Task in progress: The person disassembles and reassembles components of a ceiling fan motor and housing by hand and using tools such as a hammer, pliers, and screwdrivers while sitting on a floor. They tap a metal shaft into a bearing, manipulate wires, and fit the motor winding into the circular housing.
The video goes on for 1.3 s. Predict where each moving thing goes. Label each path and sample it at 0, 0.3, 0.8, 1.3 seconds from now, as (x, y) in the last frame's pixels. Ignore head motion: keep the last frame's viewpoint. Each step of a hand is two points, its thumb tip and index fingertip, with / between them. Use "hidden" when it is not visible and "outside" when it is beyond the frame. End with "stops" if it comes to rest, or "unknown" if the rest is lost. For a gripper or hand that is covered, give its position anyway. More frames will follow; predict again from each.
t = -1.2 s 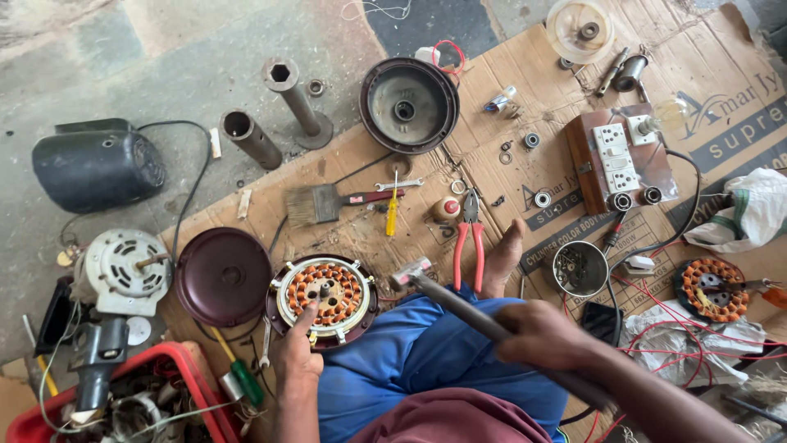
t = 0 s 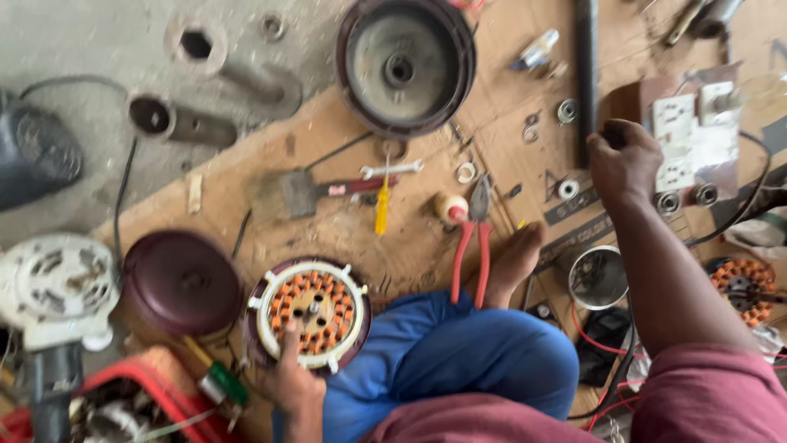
red-handled pliers: (473, 240) (474, 243) (520, 158) (469, 151)
left hand: (289, 326)/(278, 324) (292, 333)/(271, 325) (297, 333)/(272, 324) (272, 297)/(268, 289)
right hand: (589, 139)/(597, 125) (453, 269)/(510, 210) (503, 187)/(533, 140) (454, 266)/(457, 260)

